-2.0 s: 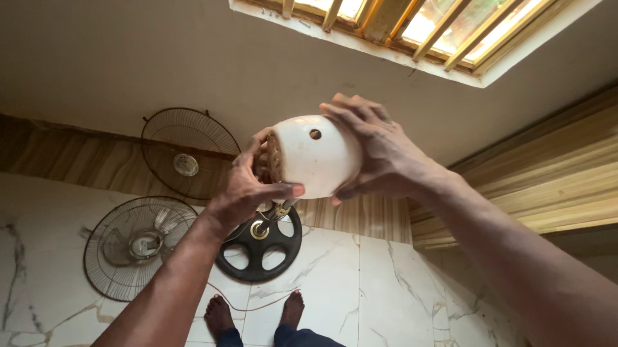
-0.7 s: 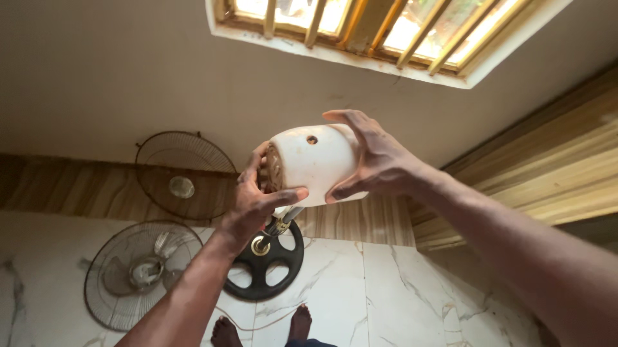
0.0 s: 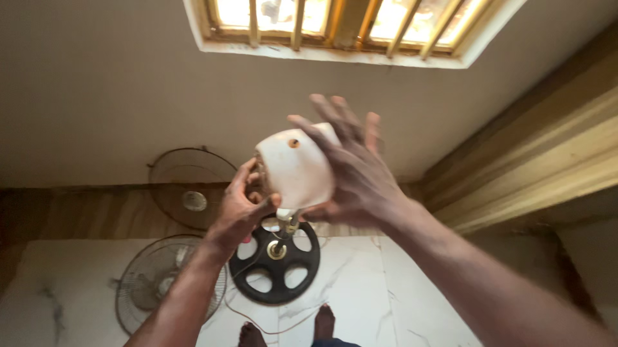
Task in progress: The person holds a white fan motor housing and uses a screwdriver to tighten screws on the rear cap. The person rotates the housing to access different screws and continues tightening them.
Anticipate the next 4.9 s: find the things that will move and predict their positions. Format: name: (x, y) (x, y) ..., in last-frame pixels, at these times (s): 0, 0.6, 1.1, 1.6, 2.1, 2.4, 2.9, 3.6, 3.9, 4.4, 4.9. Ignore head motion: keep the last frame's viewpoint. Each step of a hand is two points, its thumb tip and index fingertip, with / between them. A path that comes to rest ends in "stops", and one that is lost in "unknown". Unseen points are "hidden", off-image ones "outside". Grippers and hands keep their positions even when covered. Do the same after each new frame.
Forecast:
white fan motor housing: (299, 168) (298, 158) (301, 159) (299, 158) stops
red-handled screwdriver: (248, 234) (282, 222) (280, 223) (265, 217) (261, 222) (262, 225) (270, 227) (269, 218) (264, 208) (252, 213) (252, 205)
left hand: (278, 198)/(264, 157) (285, 184)/(287, 180) (291, 186)/(287, 179) (286, 181)/(285, 192) (268, 189)/(279, 194) (275, 189)/(284, 193) (280, 191)/(281, 192) (275, 174)/(280, 183) (277, 172)/(283, 180) (276, 183)/(274, 189) (273, 187)/(271, 189)
right hand: (302, 218)/(300, 123) (314, 201)/(300, 118) (317, 199)/(303, 118) (315, 199)/(301, 119) (316, 197)/(303, 117) (315, 197)/(303, 114) stops

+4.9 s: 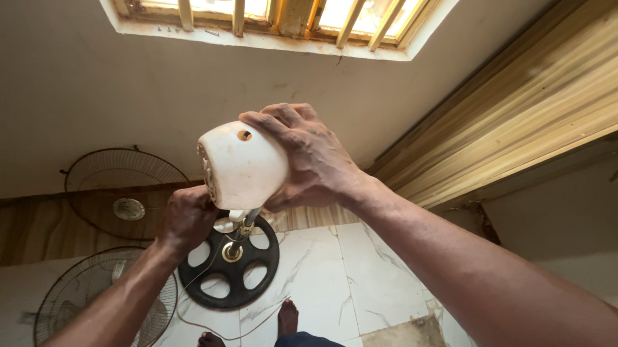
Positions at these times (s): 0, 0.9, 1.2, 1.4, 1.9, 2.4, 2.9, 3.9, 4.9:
white fan motor housing: (244, 165) (247, 165) (248, 165) (251, 162) (247, 159) (250, 161) (244, 159) (250, 165) (270, 164)
red-handled screwdriver: (201, 221) (198, 205) (210, 219) (208, 217) hidden hidden hidden hidden hidden
left hand: (225, 196)/(222, 199) (242, 162)/(255, 171) (245, 168)/(263, 177) (236, 181)/(244, 185) (230, 193)/(231, 199) (243, 211)/(237, 214) (241, 177)/(239, 195) (191, 152)/(213, 154) (267, 214)/(227, 133)
right hand: (269, 205)/(247, 115) (270, 206)/(247, 114) (267, 206)/(248, 115) (268, 208)/(250, 115) (270, 200)/(249, 111) (269, 201)/(249, 114) (264, 198)/(248, 109) (272, 210)/(262, 120) (329, 198)/(289, 107)

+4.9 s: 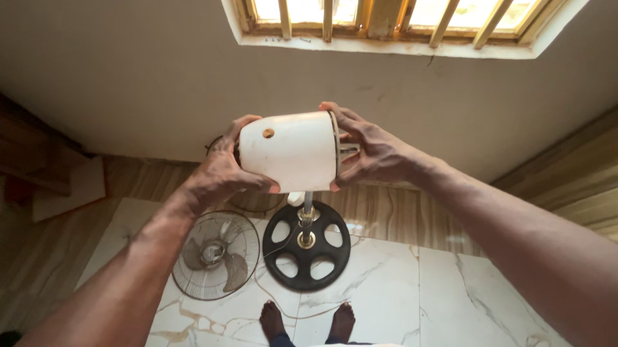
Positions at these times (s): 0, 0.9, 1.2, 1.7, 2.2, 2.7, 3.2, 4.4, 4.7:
white fan motor housing: (289, 152) (288, 160) (289, 158) (290, 158) (290, 163) (304, 166) (289, 164) (294, 147) (299, 150)
left hand: (270, 192)/(266, 123) (270, 198)/(269, 125) (273, 201)/(267, 128) (282, 200)/(270, 117) (247, 152)/(262, 149) (259, 157)/(288, 175) (296, 184)/(249, 148) (270, 181)/(280, 95) (266, 187)/(295, 102)
right hand: (333, 192)/(321, 105) (323, 189)/(321, 112) (300, 160)/(315, 125) (272, 145)/(306, 138) (281, 152)/(317, 129) (293, 158)/(326, 134) (283, 145)/(342, 145) (350, 168)/(337, 150) (332, 191)/(330, 109)

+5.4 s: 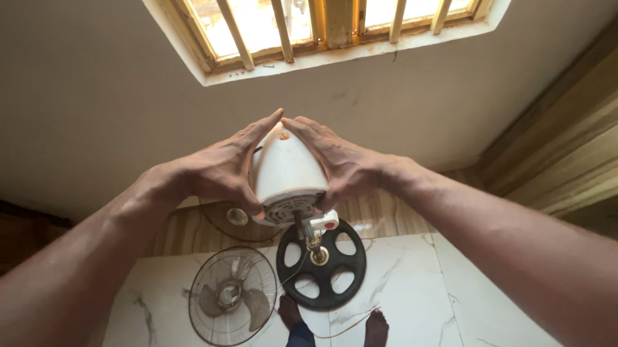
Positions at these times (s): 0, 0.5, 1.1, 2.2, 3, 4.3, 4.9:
white fan motor housing: (289, 174) (300, 168) (307, 169) (311, 184) (305, 186) (303, 187) (303, 179)
red-handled screwdriver: (257, 150) (215, 159) hidden hidden hidden hidden hidden
left hand: (257, 217)/(275, 109) (259, 132)/(260, 127) (286, 106)/(286, 107) (300, 94)/(304, 97) (302, 107)/(306, 106) (274, 92)/(278, 87) (295, 74)/(296, 69)
right hand: (320, 213)/(287, 120) (324, 216)/(298, 115) (330, 223)/(321, 119) (357, 232)/(322, 131) (348, 221)/(300, 128) (333, 224)/(295, 135) (351, 213)/(294, 123)

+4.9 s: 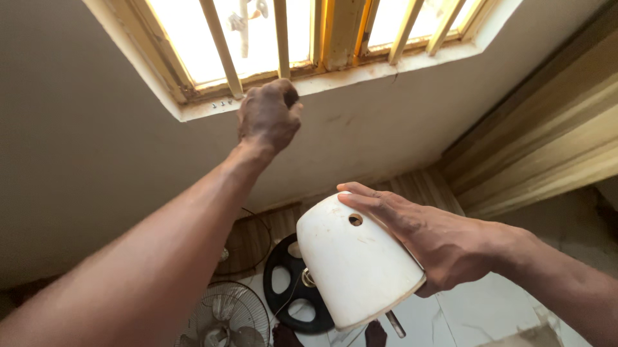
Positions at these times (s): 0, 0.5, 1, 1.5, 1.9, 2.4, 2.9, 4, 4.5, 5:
white fan motor housing: (357, 258) (359, 258) (334, 263) (340, 265) (339, 277) (340, 265) (343, 265) (335, 251) stops
red-handled screwdriver: hidden (290, 192) (263, 242) (269, 282) (272, 306) (287, 316) (287, 329) outside outside outside
long metal screw: hidden (326, 132) (287, 178) (289, 212) (284, 231) (290, 246) (273, 273) (291, 316) (290, 318) (292, 309)
left hand: (298, 105)/(298, 98) (311, 131)/(319, 121) (276, 183)/(282, 172) (280, 219)/(276, 203) (272, 235)/(272, 226) (268, 254)/(270, 243) (249, 270)/(255, 260) (282, 306)/(286, 293) (284, 306)/(286, 291) (292, 305)/(293, 290)
right hand: (422, 295)/(334, 186) (408, 280)/(326, 198) (386, 246)/(319, 223) (381, 199)/(379, 195) (339, 311)/(359, 209) (319, 339)/(347, 225) (321, 322)/(347, 214) (313, 286)/(344, 191) (321, 282)/(342, 192) (321, 282)/(342, 193)

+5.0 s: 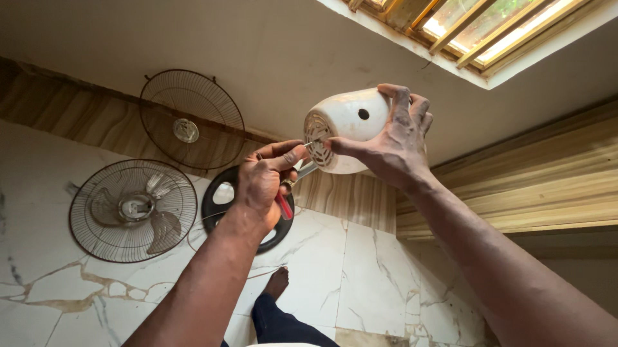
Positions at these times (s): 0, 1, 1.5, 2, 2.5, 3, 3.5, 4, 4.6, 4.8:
red-handled screwdriver: (284, 204) (295, 199) (294, 195) (298, 150) (297, 190) (299, 147) (299, 148) (299, 146) (299, 149) (303, 146)
left hand: (302, 150)/(303, 145) (321, 143)/(315, 144) (316, 148)/(312, 145) (316, 145)/(310, 135) (291, 159)/(300, 160) (300, 147)/(313, 149) (300, 150)/(310, 150) (305, 159)/(304, 147) (305, 164)/(308, 145) (306, 151)/(310, 152)

